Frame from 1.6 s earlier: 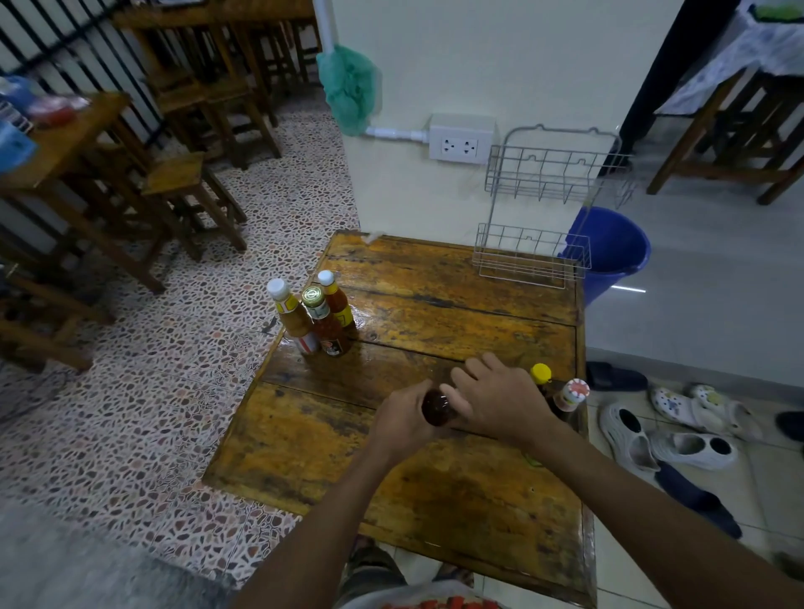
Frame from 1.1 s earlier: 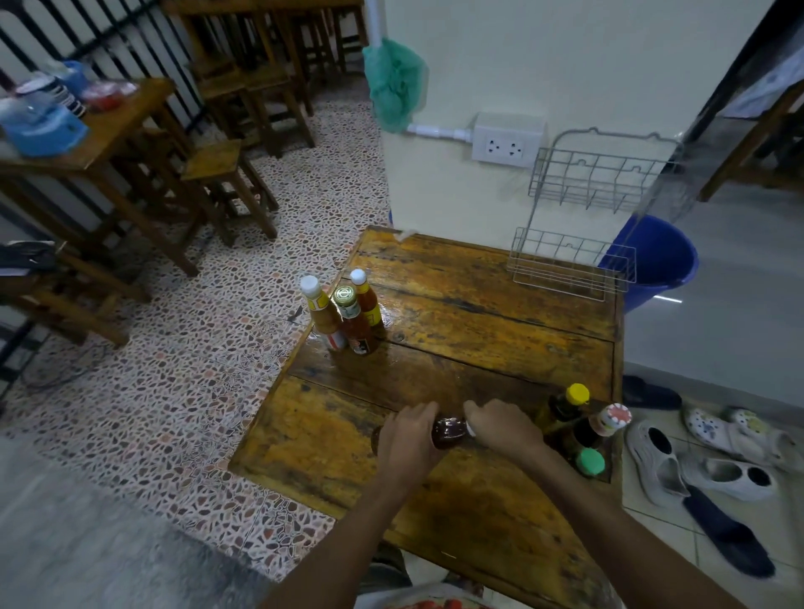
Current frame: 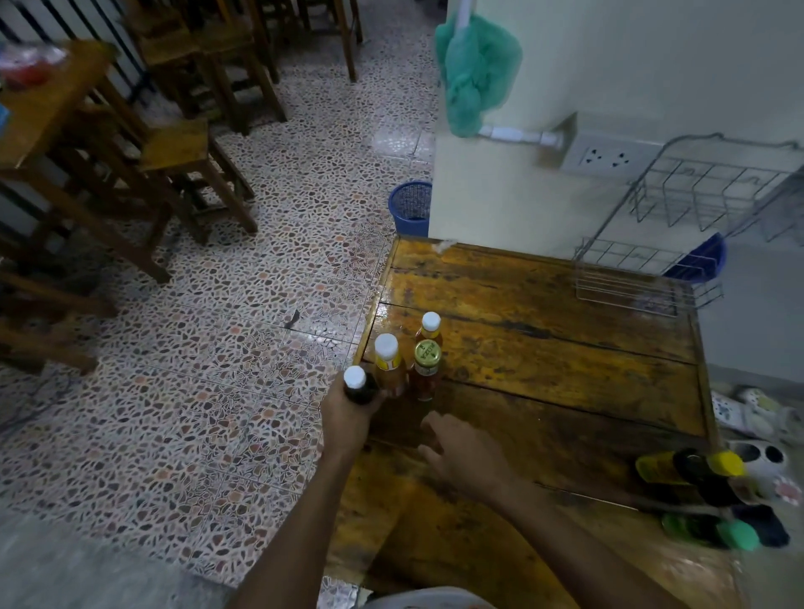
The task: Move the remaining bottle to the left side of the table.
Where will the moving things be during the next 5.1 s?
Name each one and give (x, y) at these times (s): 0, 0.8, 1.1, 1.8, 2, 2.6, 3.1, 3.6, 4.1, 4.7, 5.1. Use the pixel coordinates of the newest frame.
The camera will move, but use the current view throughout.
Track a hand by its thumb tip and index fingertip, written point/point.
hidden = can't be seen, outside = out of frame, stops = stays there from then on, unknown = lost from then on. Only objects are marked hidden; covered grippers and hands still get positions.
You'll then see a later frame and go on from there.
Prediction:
dark sauce bottle with white cap: (359, 390) (378, 401) stops
small bottle with green cap: (706, 530) (706, 530) (706, 530) (711, 527) (706, 529) (682, 531) (600, 501) (554, 463) (513, 463) (459, 463) (455, 468)
left hand: (386, 395)/(367, 379) (407, 408)/(381, 384) (436, 457)/(397, 429) (734, 548)/(721, 501) (736, 551)/(720, 507) (728, 561)/(715, 537) (626, 524)/(608, 506) (565, 488)/(548, 473) (517, 497)/(515, 470) (480, 500)/(483, 459) (455, 489)/(444, 465)
right hand: (415, 446)/(421, 424) (437, 459)/(443, 444) (486, 469)/(490, 455) (746, 551)/(745, 514) (741, 549)/(740, 517) (711, 543)/(723, 530) (637, 502)/(627, 484) (590, 446)/(594, 449) (546, 431)/(554, 453) (466, 442)/(484, 447) (484, 444)/(486, 464)

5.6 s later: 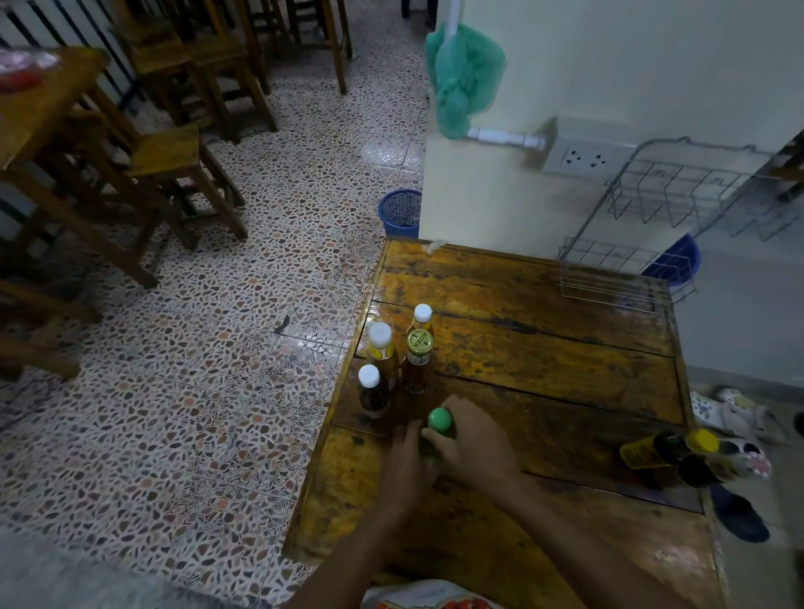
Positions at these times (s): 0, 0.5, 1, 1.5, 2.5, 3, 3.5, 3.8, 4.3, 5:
small bottle with green cap: (435, 434) (416, 411) (409, 400) stops
dark bottle with red-and-white cap: (706, 470) (706, 470) (706, 470) (706, 470) (722, 492) (647, 502) (517, 489) (461, 476) (438, 472) (433, 485)
left hand: (437, 456)/(426, 422) (420, 429)/(423, 424) (410, 416)/(412, 417) (472, 431)/(462, 432) (711, 520)/(695, 502) (664, 536)/(650, 488) (513, 514)/(503, 485) (455, 494)/(447, 482) (433, 505)/(433, 466) (420, 515)/(425, 478)
right hand: (423, 430)/(440, 418) (417, 414)/(412, 383) (414, 407)/(408, 370) (486, 416)/(487, 381) (759, 483)/(775, 484) (704, 467)/(728, 493) (562, 447)/(573, 465) (511, 465)/(520, 463) (485, 439)/(499, 460) (473, 468)/(489, 479)

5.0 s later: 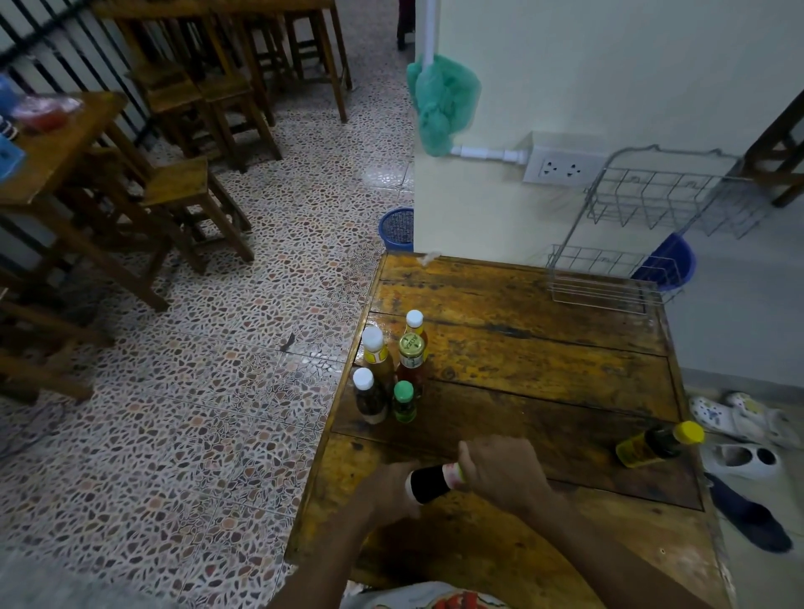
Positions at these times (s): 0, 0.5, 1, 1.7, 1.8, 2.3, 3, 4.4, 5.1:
dark bottle with red-and-white cap: (428, 483) (409, 448) (393, 432) (400, 423) stops
dark bottle with yellow cap and label: (657, 445) (657, 445) (657, 445) (657, 445) (657, 445) (645, 454) (645, 473) (531, 481) (537, 466)
left hand: (417, 515)/(422, 480) (424, 471)/(410, 444) (405, 439)/(399, 430) (430, 457)/(404, 449) (442, 469)/(417, 470) (658, 472)/(636, 436) (672, 507)/(662, 484) (534, 504)/(516, 475) (538, 490)/(525, 464)
right hand: (466, 466)/(482, 475) (420, 429)/(440, 435) (381, 432)/(398, 418) (472, 429)/(470, 414) (515, 423)/(512, 411) (676, 451)/(680, 436) (696, 429)/(711, 449) (577, 465)/(578, 462) (578, 448)/(590, 455)

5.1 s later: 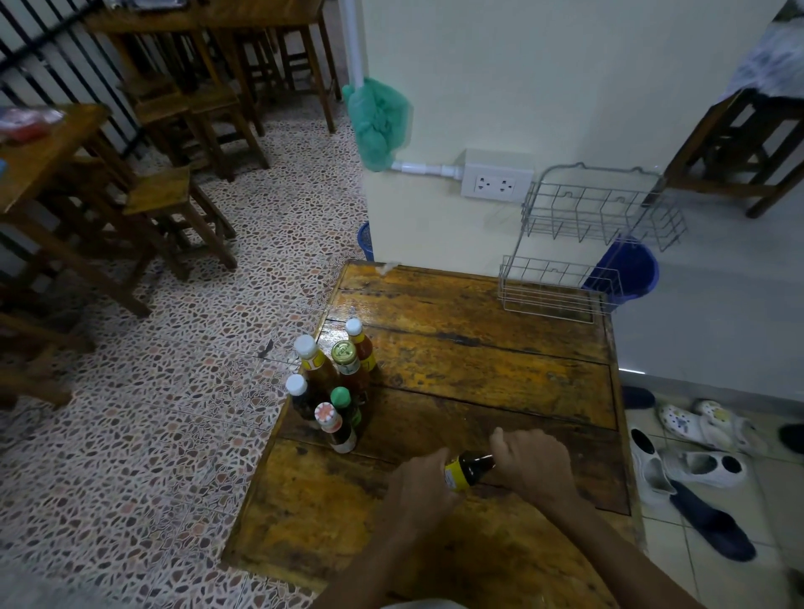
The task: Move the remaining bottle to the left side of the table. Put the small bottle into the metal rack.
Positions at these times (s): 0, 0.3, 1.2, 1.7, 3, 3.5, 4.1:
dark bottle with red-and-white cap: (335, 428) (335, 428) (335, 428) (335, 428) (425, 435) (429, 429) (486, 382)
dark bottle with yellow cap and label: (465, 471) (464, 451) (444, 454) (351, 476) (377, 458) (382, 453) (422, 380)
left hand: (461, 493)/(451, 469) (447, 476)/(439, 444) (458, 485)/(446, 455) (381, 498)/(368, 472) (389, 473)/(383, 441) (392, 472)/(387, 439) (439, 405)/(433, 383)
right hand: (499, 453)/(510, 459) (481, 421)/(490, 449) (455, 410)/(465, 431) (348, 448)/(359, 445) (424, 451)/(419, 419) (413, 445)/(424, 418) (469, 396)/(484, 381)

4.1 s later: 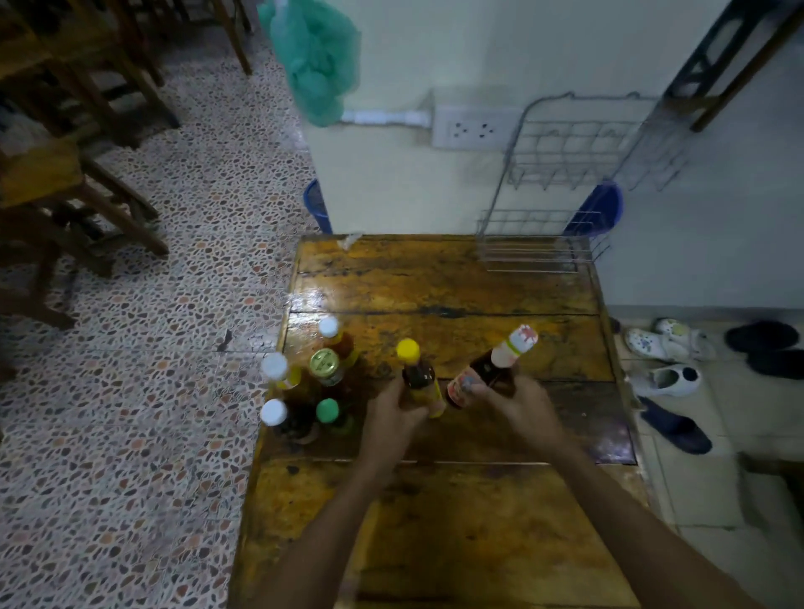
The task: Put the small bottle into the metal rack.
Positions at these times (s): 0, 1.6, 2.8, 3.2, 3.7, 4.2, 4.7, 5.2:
dark sauce bottle with white cap: (290, 421) (290, 421) (290, 421) (290, 421) (290, 421) (289, 441) (452, 388) (562, 224)
small bottle with green cap: (335, 416) (335, 416) (335, 416) (335, 416) (335, 416) (354, 424) (526, 357) (603, 230)
dark bottle with red-and-white cap: (487, 368) (510, 214) stops
dark bottle with yellow cap and label: (420, 380) (493, 211) stops
left hand: (441, 404)/(430, 378) (498, 231)/(489, 215) (499, 247)/(459, 222) (427, 407)/(393, 397) (312, 457)/(273, 441) (316, 443)/(289, 426) (481, 393)/(462, 364) (571, 238)/(554, 215)
right hand: (473, 389)/(484, 366) (526, 226)/(523, 220) (522, 238)/(536, 218) (454, 349)/(460, 321) (327, 445)/(347, 417) (335, 436)/(360, 409) (510, 358)/(532, 340) (587, 241)/(603, 220)

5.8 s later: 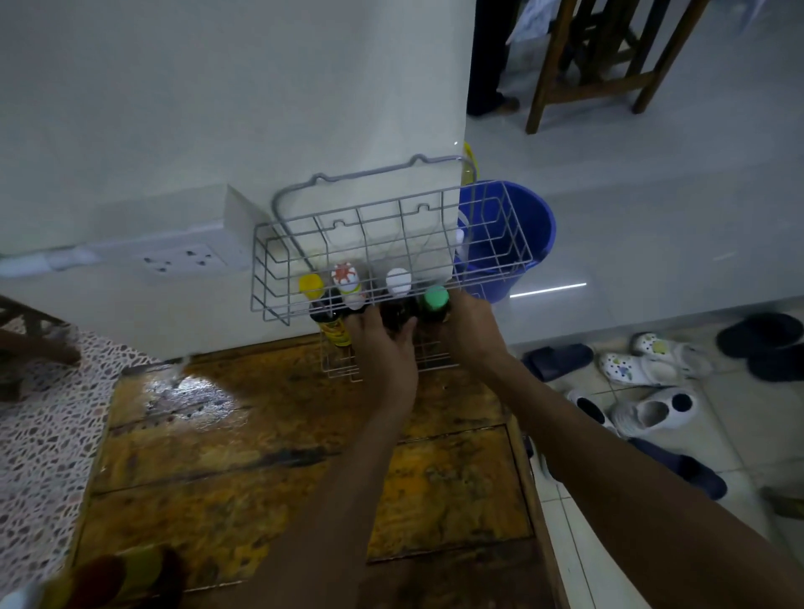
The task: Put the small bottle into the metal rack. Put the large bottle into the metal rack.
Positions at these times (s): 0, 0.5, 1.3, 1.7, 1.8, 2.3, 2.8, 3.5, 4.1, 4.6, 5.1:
orange sauce bottle with white cap and yellow label: (98, 581) (98, 581) (98, 581) (98, 581) (98, 581) (88, 582) (180, 545) (473, 328) (457, 304) (457, 297) (431, 317)
left hand: (410, 318)/(386, 309) (404, 326)/(388, 331) (384, 354)/(368, 360) outside outside outside outside (458, 409)/(422, 369) (467, 414)/(431, 373) (458, 427)/(427, 386) (317, 608)/(297, 553)
right hand: (426, 321)/(436, 297) (428, 316)/(436, 289) (428, 345)/(443, 314) (247, 592)/(264, 534) outside/(186, 596) outside/(96, 545) (176, 581)/(195, 512) (467, 342)/(479, 315) (453, 321)/(470, 299) (451, 317)/(470, 291) (341, 533)/(362, 472)

